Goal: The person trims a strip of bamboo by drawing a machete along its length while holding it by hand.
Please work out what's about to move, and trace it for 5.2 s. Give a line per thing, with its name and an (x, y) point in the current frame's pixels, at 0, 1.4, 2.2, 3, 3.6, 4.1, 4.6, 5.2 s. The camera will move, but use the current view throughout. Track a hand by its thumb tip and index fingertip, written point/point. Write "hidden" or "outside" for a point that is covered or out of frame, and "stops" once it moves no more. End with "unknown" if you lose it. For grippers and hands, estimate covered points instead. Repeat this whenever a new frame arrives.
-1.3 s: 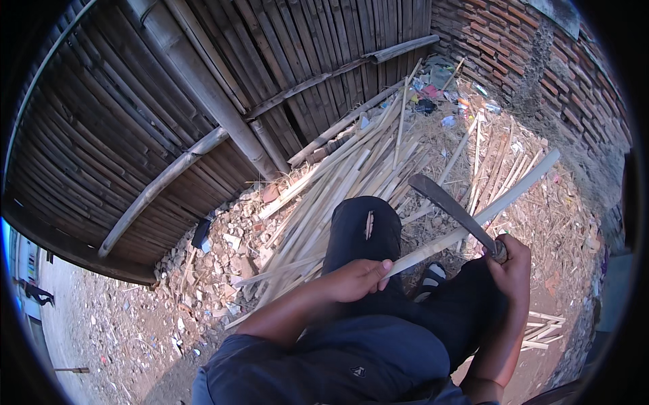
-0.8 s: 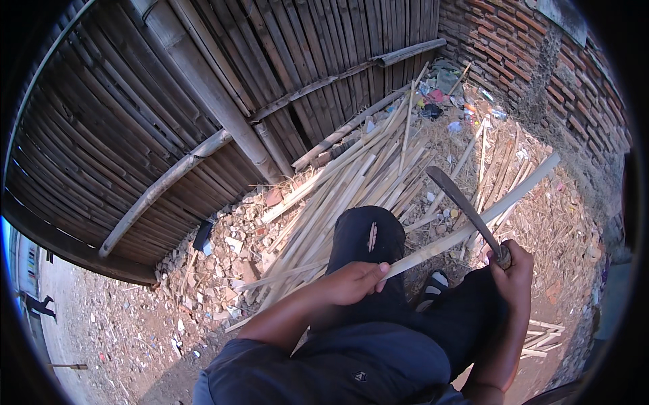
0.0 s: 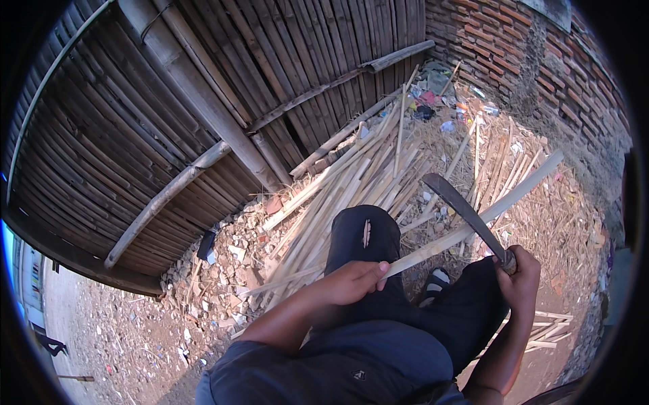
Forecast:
machete with wooden handle: (472, 217) (466, 229) (468, 233) (459, 230) (496, 207) (467, 214) (440, 241) (461, 228)
long pale bamboo strip: (421, 254) (419, 253) (417, 252) (412, 250) (412, 246) (414, 242) (414, 247) (407, 244)
left hand: (386, 263)/(378, 290) (385, 259)/(376, 287) (388, 257)/(377, 283) (397, 267)/(375, 268) (387, 269)/(370, 265) (387, 268)/(369, 264) (385, 270)/(370, 267) (381, 271)/(364, 265)
right hand: (500, 265)/(508, 257) (506, 259)/(513, 254) (501, 268)/(507, 261) (494, 264)/(503, 257) (504, 255)/(512, 254) (490, 265)/(500, 252) (480, 270)/(492, 261) (489, 265)/(500, 259)

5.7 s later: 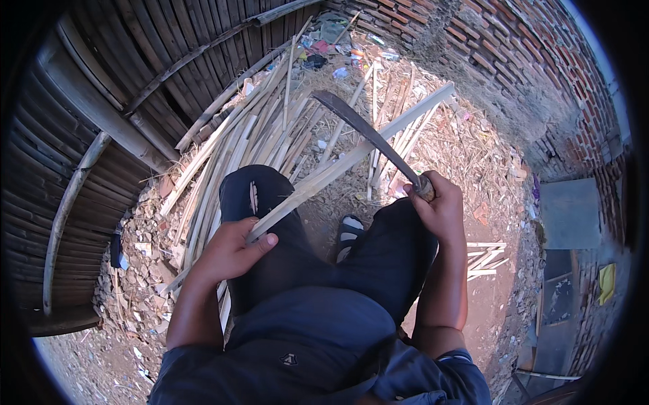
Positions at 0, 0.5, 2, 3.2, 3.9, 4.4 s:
machete with wooden handle: (379, 142) (326, 158) (317, 168) (338, 92) (317, 121) (323, 120)
long pale bamboo strip: (300, 194) (299, 194) (303, 192) (310, 111) (320, 112) (319, 113)
left hand: (277, 237)/(264, 238) (282, 233)/(261, 228) (301, 234)/(279, 229) (324, 137)/(292, 134) (318, 139)/(293, 135) (317, 138)/(293, 136)
right hand: (402, 198)/(412, 186) (383, 203)/(390, 185) (378, 207)/(386, 190) (371, 133)/(380, 125) (365, 147)/(372, 136) (369, 145)/(377, 135)

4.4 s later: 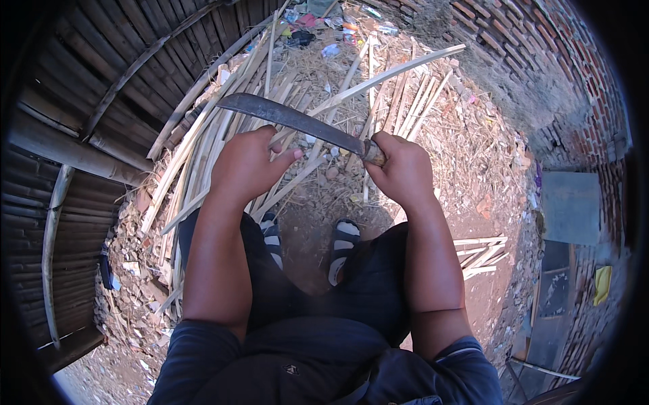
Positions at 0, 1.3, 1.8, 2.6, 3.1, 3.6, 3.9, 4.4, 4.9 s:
machete with wooden handle: (309, 126) (322, 109) (361, 88) (350, 94) (345, 100) (337, 103) (323, 117) (334, 104) (357, 87)
long pale bamboo strip: (302, 118) (303, 115) (297, 115) (294, 110) (293, 109) (294, 109) (292, 111) (294, 107) (298, 102)
left hand: (301, 155)/(270, 150) (299, 148)/(269, 145) (299, 147)/(269, 145) (296, 144)/(265, 142) stops
right hand: (370, 158)/(380, 145) (365, 159)/(379, 148) (381, 145)/(389, 136) (370, 147)/(370, 150) (367, 146)/(365, 152) (367, 154)/(372, 161) (361, 163)/(368, 166) (370, 158)/(372, 160) (378, 147)/(376, 147)

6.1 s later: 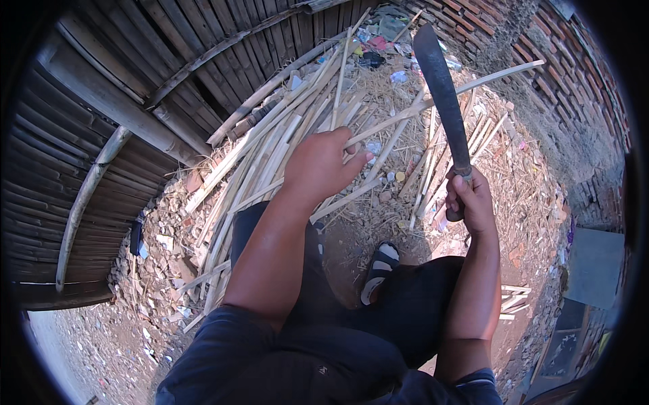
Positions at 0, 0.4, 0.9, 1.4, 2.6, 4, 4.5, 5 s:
machete with wooden handle: (451, 116) (515, 111) (487, 95) (493, 111) (516, 148) (390, 94) (384, 120) (404, 124)
long pale bamboo strip: (377, 128) (374, 129) (374, 178) (350, 213) (369, 203) (328, 81) (357, 117) (376, 119)
left hand: (371, 159)/(345, 151) (381, 165)/(352, 153) (382, 223)/(354, 198) (299, 265)/(269, 216) (288, 247)/(278, 231) (316, 108)/(296, 118) (318, 141)/(295, 150) (327, 145)/(302, 152)
right hand: (454, 176)/(448, 177) (479, 163)/(478, 151) (458, 146)/(457, 135) (466, 157)/(464, 148) (493, 169)/(478, 152) (431, 171)/(442, 142) (428, 160)/(440, 142) (445, 168)/(458, 153)

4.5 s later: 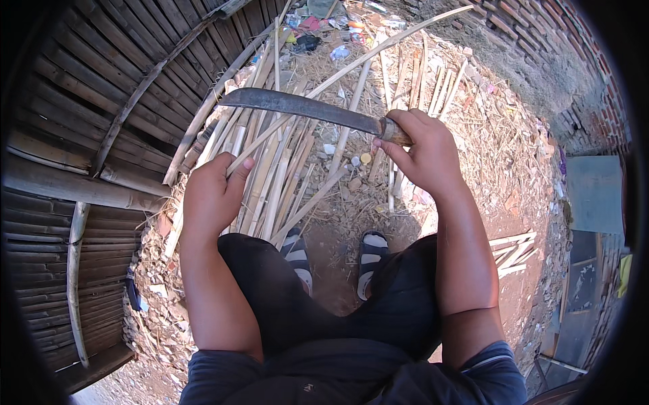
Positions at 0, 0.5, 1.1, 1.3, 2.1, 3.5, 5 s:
machete with wooden handle: (319, 110) (344, 108) (346, 104) (410, 62) (307, 145) (318, 146) (332, 133)
long pale bamboo strip: (288, 116) (309, 113) (315, 110) (324, 107) (323, 122) (331, 126) (335, 116)
left hand: (250, 159)/(233, 175) (260, 161)/(239, 176) (267, 164)/(250, 177) (272, 165)/(262, 177) (309, 189)/(290, 174) (308, 182)/(287, 179) (282, 171)/(273, 183)
right hand: (385, 143)/(394, 116) (408, 146)/(419, 124) (408, 142)/(420, 119) (432, 125)/(445, 112) (379, 166)/(387, 141) (386, 160)/(396, 148) (402, 147)/(411, 135)

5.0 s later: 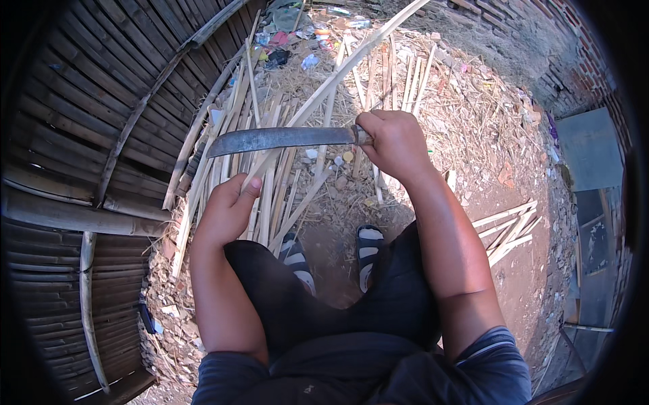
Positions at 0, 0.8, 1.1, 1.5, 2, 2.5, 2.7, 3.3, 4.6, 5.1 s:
machete with wooden handle: (299, 137) (380, 55) (332, 90) (331, 89) (335, 82) (433, 25) (470, 37) (495, 48) (365, 28) (325, 59)
long pale bamboo strip: (298, 120) (305, 113) (310, 115) (310, 109) (304, 104) (318, 103) (332, 114) (344, 128) (237, 88) (249, 121)
left hand: (258, 177)/(255, 190) (259, 180)/(253, 191) (257, 180)/(254, 194) (260, 176)/(256, 194) (256, 172)/(248, 186) (250, 180)/(239, 196) (239, 198)/(224, 212) (226, 226)/(194, 195) (216, 142)/(211, 155) (238, 162)/(230, 163)
right hand: (368, 136)/(373, 124) (403, 104)/(413, 106) (391, 114)/(397, 108) (388, 118)/(395, 112) (394, 117)/(400, 110) (413, 92)/(417, 96) (424, 69)/(425, 75) (438, 68)/(425, 59) (367, 102)/(376, 94) (364, 126)/(372, 107)

